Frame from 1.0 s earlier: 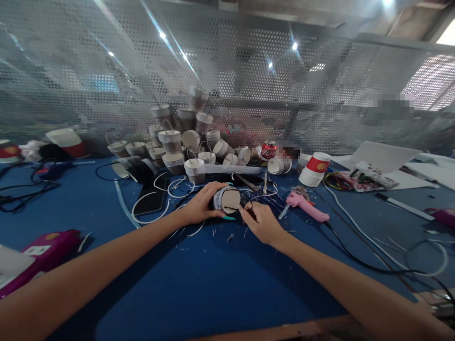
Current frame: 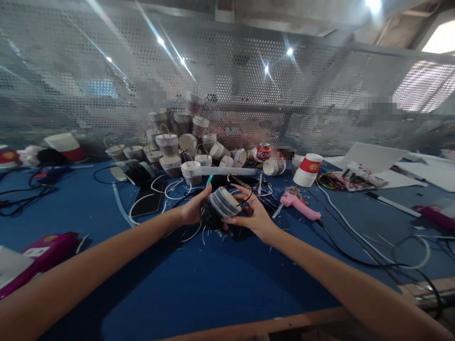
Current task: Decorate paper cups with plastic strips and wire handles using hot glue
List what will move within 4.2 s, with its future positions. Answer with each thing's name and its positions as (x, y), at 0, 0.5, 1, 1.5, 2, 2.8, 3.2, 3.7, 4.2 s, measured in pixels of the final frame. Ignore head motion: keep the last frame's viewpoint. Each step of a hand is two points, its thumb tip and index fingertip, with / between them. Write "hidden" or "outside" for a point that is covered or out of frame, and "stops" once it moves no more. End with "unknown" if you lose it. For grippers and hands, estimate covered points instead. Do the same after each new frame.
dark decorated paper cup with black wire handle: (220, 207) (220, 187) (211, 186) (213, 188) (217, 186) (218, 185) (221, 191) (222, 193) (222, 194)
pink hot glue gun: (298, 204) (298, 204) (288, 199) (302, 169) (276, 191) (278, 193) (285, 201) stops
left hand: (212, 183)/(230, 210) (212, 191)/(213, 181) (202, 178)/(211, 171) (202, 179)/(211, 172) (204, 181)/(211, 173) (204, 184)/(210, 173) (208, 184)/(213, 176) (209, 185)/(215, 177) (210, 185)/(218, 177)
right hand: (229, 221)/(235, 187) (240, 202)/(263, 177) (288, 216)/(295, 198) (290, 172)/(293, 174) (260, 187)/(254, 186) (278, 196)/(284, 184) (234, 216)/(235, 208) (233, 209)/(233, 216) (234, 211)/(236, 213)

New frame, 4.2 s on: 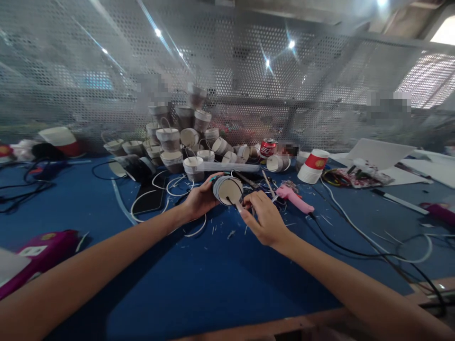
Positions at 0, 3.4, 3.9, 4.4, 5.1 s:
dark decorated paper cup with black wire handle: (227, 190) (218, 190) (219, 189) (223, 193) (217, 189)
pink hot glue gun: (293, 197) (293, 197) (293, 197) (293, 197) (282, 184)

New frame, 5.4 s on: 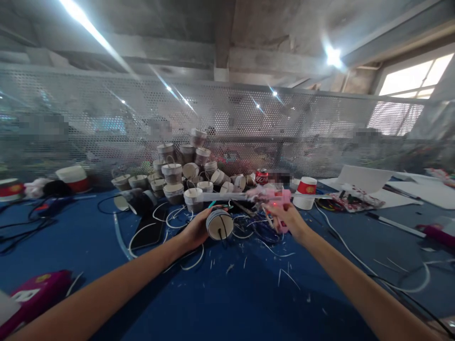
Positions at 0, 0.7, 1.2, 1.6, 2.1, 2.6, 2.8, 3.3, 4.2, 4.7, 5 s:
pink hot glue gun: (274, 200) (252, 226) (250, 226) (251, 227) (250, 228) (249, 230) (250, 230) (249, 230) (250, 230) (249, 230) (276, 205)
right hand: (266, 206)/(269, 214) (245, 237)/(239, 230) (243, 238)/(241, 238) (243, 238)/(244, 240) (242, 240)/(241, 238) (242, 240)/(239, 237) (242, 241)/(238, 237) (242, 241)/(237, 235) (243, 243)/(237, 235) (246, 241)/(241, 237) (277, 214)/(277, 212)

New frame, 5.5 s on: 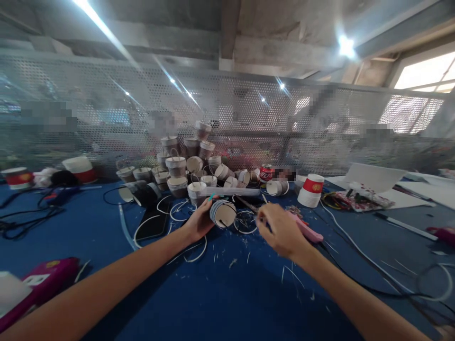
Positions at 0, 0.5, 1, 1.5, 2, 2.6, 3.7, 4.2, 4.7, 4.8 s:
dark decorated paper cup with black wire handle: (223, 213) (227, 215) (228, 216) (228, 216) (228, 217) (227, 209) (228, 219) (228, 221) (220, 215) (218, 211)
left hand: (214, 199)/(217, 197) (219, 202)/(224, 198) (221, 203)/(225, 199) (221, 203)/(225, 199) (221, 203)/(227, 201) (216, 200)/(227, 202) (216, 203)/(225, 219) (217, 203)/(223, 219) (212, 201)/(222, 219) (214, 201)/(218, 225)
right hand: (259, 222)/(264, 220) (236, 232)/(242, 244) (239, 227)/(246, 243) (238, 230)/(247, 245) (233, 234)/(244, 245) (257, 222)/(252, 226) (249, 222)/(252, 233) (250, 223)/(257, 240) (247, 234)/(250, 234) (246, 238)/(250, 229)

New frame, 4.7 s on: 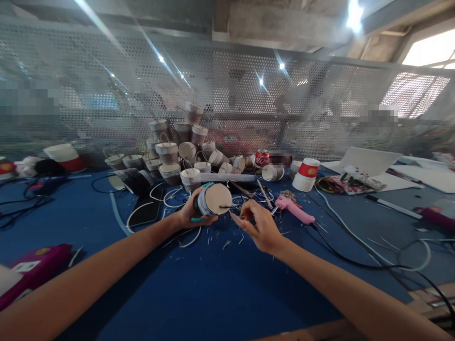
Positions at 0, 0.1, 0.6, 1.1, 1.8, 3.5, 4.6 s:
dark decorated paper cup with black wire handle: (213, 201) (210, 197) (217, 189) (220, 192) (220, 196) hidden (159, 175)
left hand: (204, 187)/(215, 204) (206, 187)/(211, 211) (204, 196)/(220, 195) (219, 207)/(223, 193) (224, 214)/(224, 192) unknown
right hand: (238, 218)/(243, 218) (238, 222)/(242, 213) (235, 218)/(241, 202) (226, 224)/(232, 191) (225, 226)/(229, 194) (237, 222)/(230, 205) (232, 208)/(240, 216)

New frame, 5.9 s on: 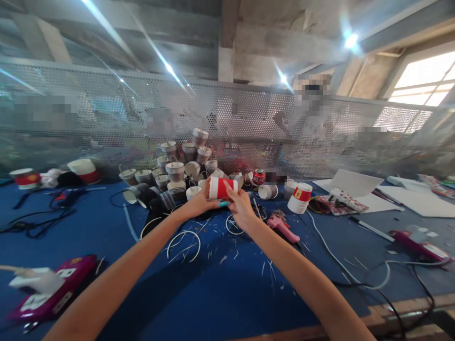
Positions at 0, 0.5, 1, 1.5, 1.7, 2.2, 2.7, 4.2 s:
red and white paper cup: (222, 189) (205, 178) (159, 218) (156, 214) (159, 215) (157, 214) (160, 215) (217, 214)
left hand: (220, 203)/(217, 176) (207, 180)/(200, 163) (176, 215)/(178, 198) (174, 210)/(174, 192) (177, 212)/(177, 194) (175, 210)/(174, 194) (178, 213)/(178, 196) (218, 210)/(223, 210)
right hand: (227, 183)/(229, 183) (229, 195)/(228, 200) (257, 216)/(258, 213) (283, 217)/(280, 214) (265, 218)/(260, 213) (272, 221)/(266, 213) (257, 225)/(259, 218) (247, 212)/(249, 209)

